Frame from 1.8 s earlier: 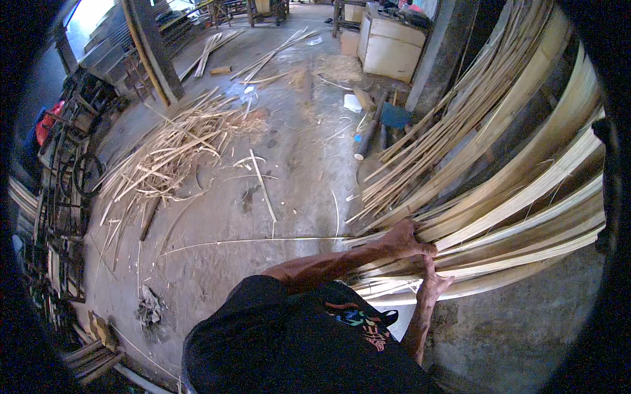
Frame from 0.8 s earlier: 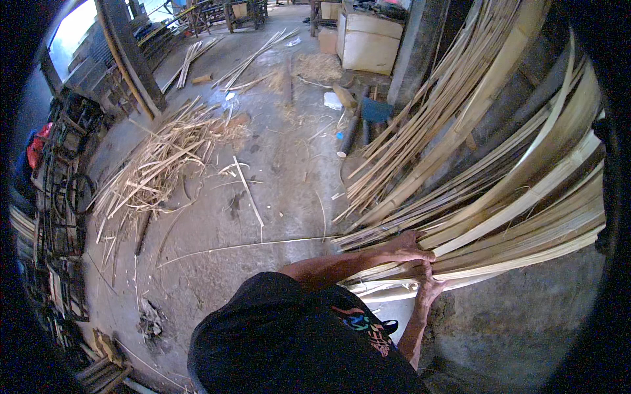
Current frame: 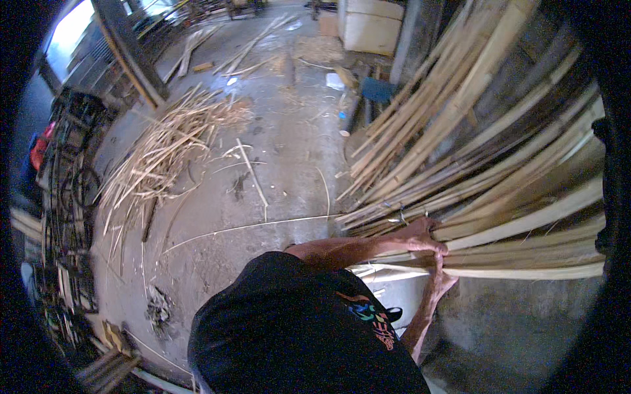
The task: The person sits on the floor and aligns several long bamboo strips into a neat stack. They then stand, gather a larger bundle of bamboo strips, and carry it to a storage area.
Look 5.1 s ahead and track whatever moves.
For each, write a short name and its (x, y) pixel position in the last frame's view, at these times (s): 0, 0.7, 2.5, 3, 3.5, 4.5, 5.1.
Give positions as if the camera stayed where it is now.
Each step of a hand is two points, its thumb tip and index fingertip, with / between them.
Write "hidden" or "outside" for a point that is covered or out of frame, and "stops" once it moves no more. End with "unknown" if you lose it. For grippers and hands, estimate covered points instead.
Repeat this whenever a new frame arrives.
tied bundle of long bamboo strips: (488, 246) (481, 212) (477, 272) (471, 280) (392, 177) (170, 125) (168, 174)
left hand: (445, 254)/(447, 241) (428, 236)/(424, 220) (448, 194)/(443, 187) (455, 202)/(451, 194) (442, 94)/(467, 101) (122, 75)/(134, 70) (62, 117)/(71, 108)
right hand: (436, 254)/(446, 250) (424, 237)/(440, 233) (456, 278)/(463, 280) (482, 272)/(493, 274) (381, 150)/(392, 131) (191, 161)/(204, 138) (239, 164)/(242, 147)

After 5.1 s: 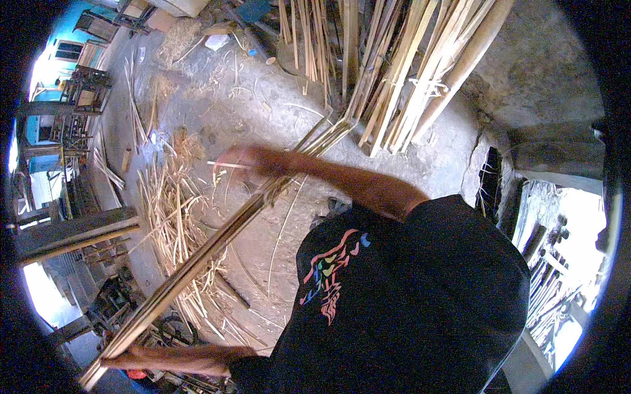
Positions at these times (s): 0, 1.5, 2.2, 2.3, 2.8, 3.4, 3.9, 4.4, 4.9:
tied bundle of long bamboo strips: (202, 258) (241, 279) (224, 306) (211, 313) (189, 324) (174, 333) (188, 343) (227, 358) (274, 367)
single thin bamboo strip: hidden hidden hidden hidden hidden (170, 323) (137, 342) (218, 270) (298, 213)
left hand: (107, 351)/(101, 335) (139, 353)/(128, 338) outside/(118, 379) outside/(121, 385) outside/(127, 382) (164, 381)/(143, 364) (198, 347)/(180, 322) (231, 344)/(230, 335) (270, 359)/(271, 353)
right hand: (236, 182)/(220, 167) (358, 101)/(346, 104) (323, 156)/(318, 155) (316, 161)/(309, 159) (271, 187)/(267, 184) (201, 270)/(197, 264) (156, 330)/(166, 323) (258, 200)/(257, 198) (310, 139)/(313, 133)

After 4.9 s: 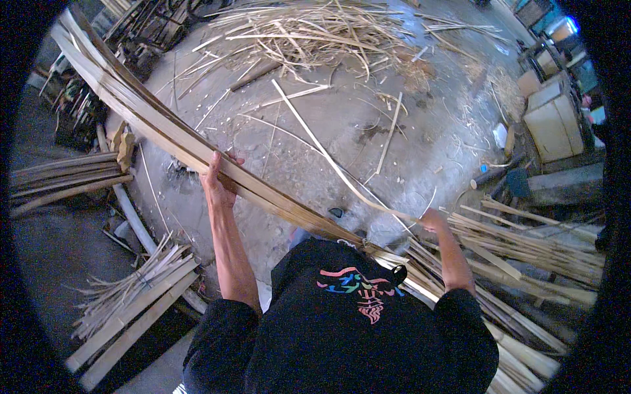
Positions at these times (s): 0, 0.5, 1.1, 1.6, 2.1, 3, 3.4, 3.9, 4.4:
tied bundle of long bamboo strips: (197, 155) (178, 130) (142, 184) (178, 167) (442, 113) (343, 82) (271, 102) (278, 114) (314, 40)
single thin bamboo strip: (350, 187) (465, 88) outside hidden hidden hidden hidden hidden hidden
left hand: (215, 154)/(219, 151) (196, 125)/(203, 124) (155, 191)/(164, 175) (148, 162)/(158, 137) unknown
right hand: (420, 221)/(423, 223) (519, 225)/(519, 215) outside (246, 204)/(241, 142) (420, 115)/(450, 72) (361, 128)/(376, 116) (295, 138)/(311, 123) (326, 160)/(327, 146) (349, 40)/outside

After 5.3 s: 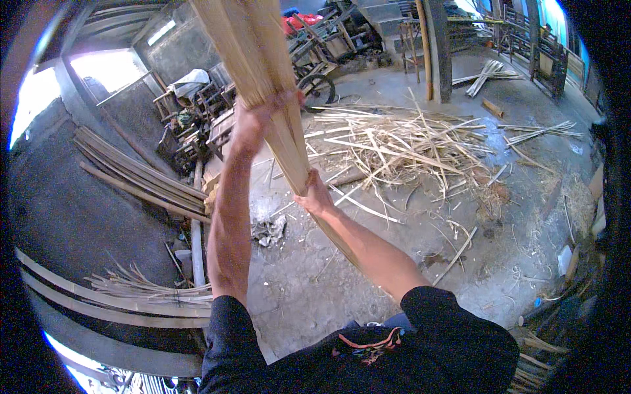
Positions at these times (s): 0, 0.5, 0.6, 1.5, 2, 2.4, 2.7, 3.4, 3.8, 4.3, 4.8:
tied bundle of long bamboo strips: (281, 133) (316, 180) (320, 194) (277, 197) (296, 189) (520, 171) (590, 251) hidden hidden hidden hidden
left hand: (286, 92)/(289, 85) (328, 155)/(327, 149) (337, 168)/(337, 160) (198, 68)/(204, 60) (199, 71)/(204, 63) (219, 64)/(220, 54) (456, 240)/(475, 211) unknown
right hand: (292, 195)/(307, 169) (310, 152)/(336, 112) (323, 168)/(349, 129) (284, 238)/(306, 192) (304, 238)/(312, 214) (478, 234)/(527, 199) unknown

